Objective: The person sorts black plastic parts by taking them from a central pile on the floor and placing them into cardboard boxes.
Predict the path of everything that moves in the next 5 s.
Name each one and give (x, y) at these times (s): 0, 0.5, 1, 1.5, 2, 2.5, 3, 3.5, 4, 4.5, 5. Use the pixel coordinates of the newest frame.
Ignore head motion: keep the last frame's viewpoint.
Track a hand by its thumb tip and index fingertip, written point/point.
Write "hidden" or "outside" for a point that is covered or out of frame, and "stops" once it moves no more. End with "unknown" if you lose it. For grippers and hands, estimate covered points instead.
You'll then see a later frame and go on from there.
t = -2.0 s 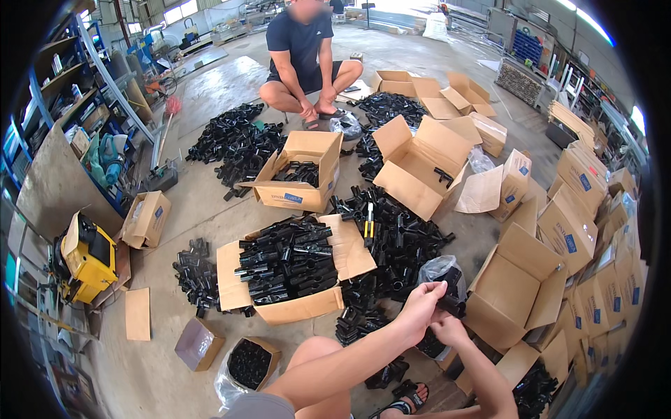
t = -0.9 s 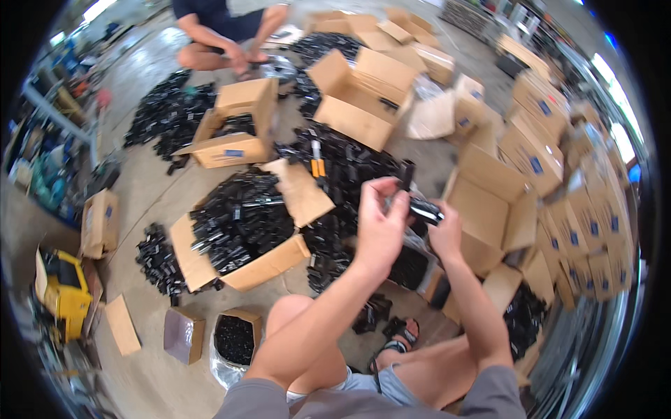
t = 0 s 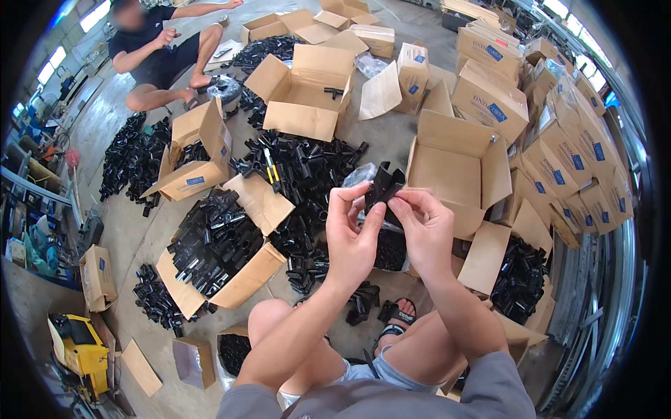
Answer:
black metal pipe joint: (383, 189) (389, 190) (384, 190) (384, 190) (387, 194) (376, 192) (376, 213) (386, 220) (381, 213) (375, 218) (353, 197)
left hand: (382, 206)/(369, 190) (388, 209)/(375, 191) (386, 208)/(372, 191) (386, 208)/(373, 192) (387, 209)/(374, 192) (373, 202)/(359, 185) (371, 211)/(370, 201) (381, 215)/(383, 202) (374, 208)/(376, 196) (370, 208)/(372, 200) (344, 192)/(341, 174)
right hand: (393, 201)/(394, 197) (399, 209)/(405, 202) (399, 205)/(403, 200) (399, 204)/(403, 198) (397, 207)/(403, 202) (381, 220)/(389, 197) (393, 231)/(390, 214) (400, 238)/(398, 219) (410, 222)/(405, 206) (400, 231)/(396, 215) (495, 184)/(479, 171)

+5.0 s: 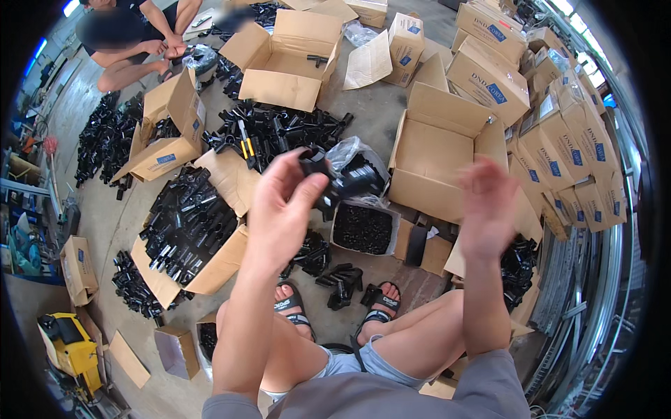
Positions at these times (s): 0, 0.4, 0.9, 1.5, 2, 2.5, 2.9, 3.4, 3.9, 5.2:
black metal pipe joint: (335, 183) (322, 157) (328, 157) (334, 161) (321, 158) (286, 145) (304, 154) (328, 166) (342, 166) (351, 189)
small black bolt: hidden hidden hidden hidden hidden (316, 157) (333, 165) hidden hidden hidden
left hand: (324, 178)/(321, 155) (316, 166)/(301, 138) (321, 162)/(308, 139) (327, 162)/(317, 140) (316, 156)/(303, 135) (251, 144)/(273, 141) (272, 149)/(288, 148) (302, 164)/(302, 140) (319, 170)/(309, 136) (342, 182)/(351, 174)
right hand: (506, 179)/(487, 161) (371, 170)/(371, 170) (338, 160)/(340, 158) (349, 176)/(352, 167) (368, 173)/(366, 172) (327, 167)/(325, 154) (344, 169)/(343, 158) (369, 176)/(360, 168) (373, 178)/(365, 170) (358, 181)/(350, 170)

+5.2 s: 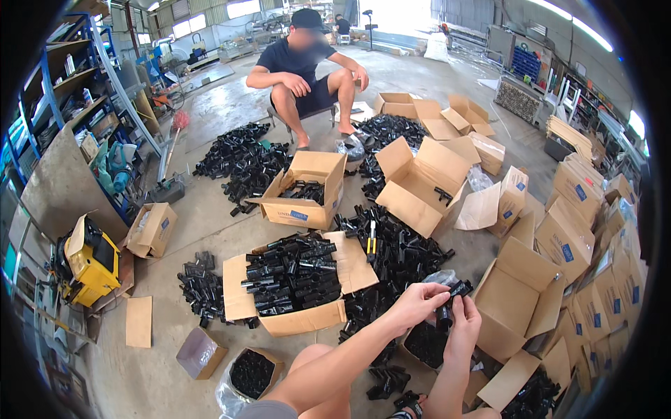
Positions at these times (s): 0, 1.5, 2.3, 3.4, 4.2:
black metal pipe joint: (451, 301) (441, 285) (443, 283) (445, 284) (463, 293)
left hand: (449, 294)/(454, 292) (436, 274)/(430, 279) (439, 274)/(432, 275) (441, 276)/(434, 275) (460, 297)/(453, 287)
right hand: (458, 296)/(455, 289) (421, 353)/(430, 350) (417, 351)/(422, 351) (423, 345)/(425, 344) (477, 303)/(481, 293)

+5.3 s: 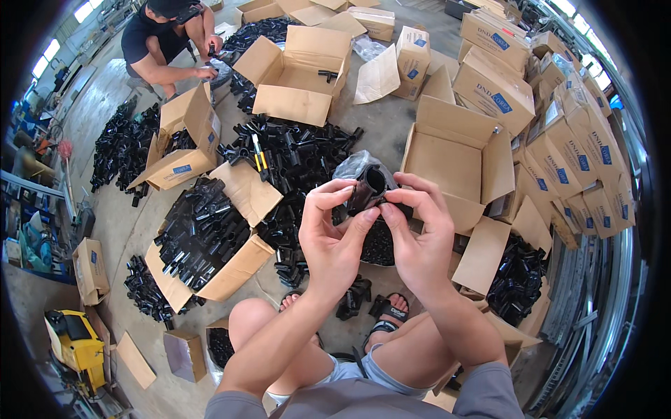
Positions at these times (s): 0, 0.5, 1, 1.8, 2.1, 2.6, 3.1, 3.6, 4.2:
black metal pipe joint: (367, 192) (368, 190) (367, 191) (368, 190) (365, 190) (394, 217) (502, 327) hidden hidden
left hand: (374, 212)/(351, 193) (369, 214)/(347, 196) (367, 213)/(344, 197) (369, 211)/(348, 199) (365, 214)/(344, 203) (382, 230)/(373, 210) (498, 346)/(516, 313) (407, 221)/(403, 207) (299, 287)/(295, 282)
right hand: (384, 207)/(390, 196) (379, 204)/(387, 196) (381, 203)/(389, 193) (385, 209)/(392, 196) (382, 208)/(388, 197) (408, 238)/(409, 210) (504, 326)/(490, 313) (507, 353)/(499, 354) (393, 258)/(383, 264)

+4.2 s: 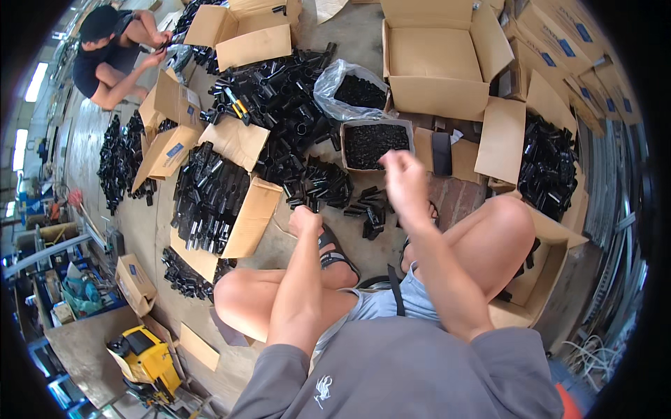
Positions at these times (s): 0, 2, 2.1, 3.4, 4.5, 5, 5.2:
black metal pipe joint: hidden (326, 126) (332, 126) (323, 112) (251, 96) (246, 82) (265, 81)
small black bolt: hidden hidden hidden hidden hidden (315, 46) (312, 67)
left hand: (315, 218)/(310, 214) (325, 143)/(321, 121) (328, 152)/(324, 126) (316, 115)/(301, 92) (249, 101)/(238, 90) (216, 96)/(231, 83) (228, 94)/(246, 77)
right hand: (390, 153)/(383, 164) (342, 121)/(336, 106) (339, 117)/(334, 105) (350, 105)/(343, 90) (365, 100)/(366, 97) (326, 46)/(322, 40) (320, 73)/(316, 58)

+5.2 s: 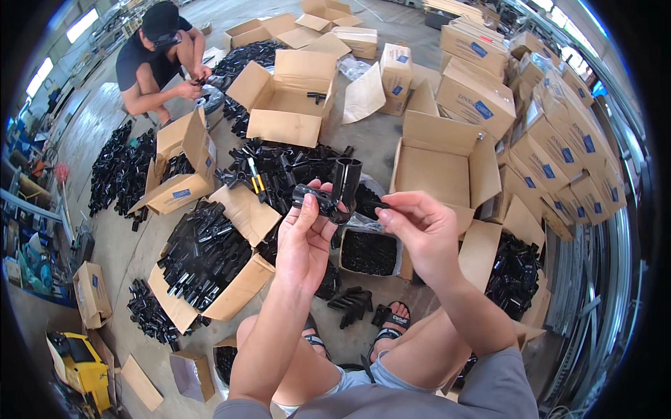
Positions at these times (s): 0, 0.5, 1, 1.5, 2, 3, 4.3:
black metal pipe joint: (334, 196) (370, 221) (381, 224) (384, 232) (372, 246) (339, 211) (359, 207)
left hand: (305, 195)/(316, 183) (358, 226)/(349, 199) (374, 231)/(361, 199) (376, 239)/(361, 210) (363, 241)/(366, 232) (324, 211)/(326, 202) (354, 220)/(346, 203)
right hand: (386, 212)/(385, 199) (397, 228)/(399, 219) (405, 230)/(404, 221) (385, 230)/(380, 231) (374, 239)/(377, 226) (367, 252)/(370, 249) (367, 221)/(370, 212)

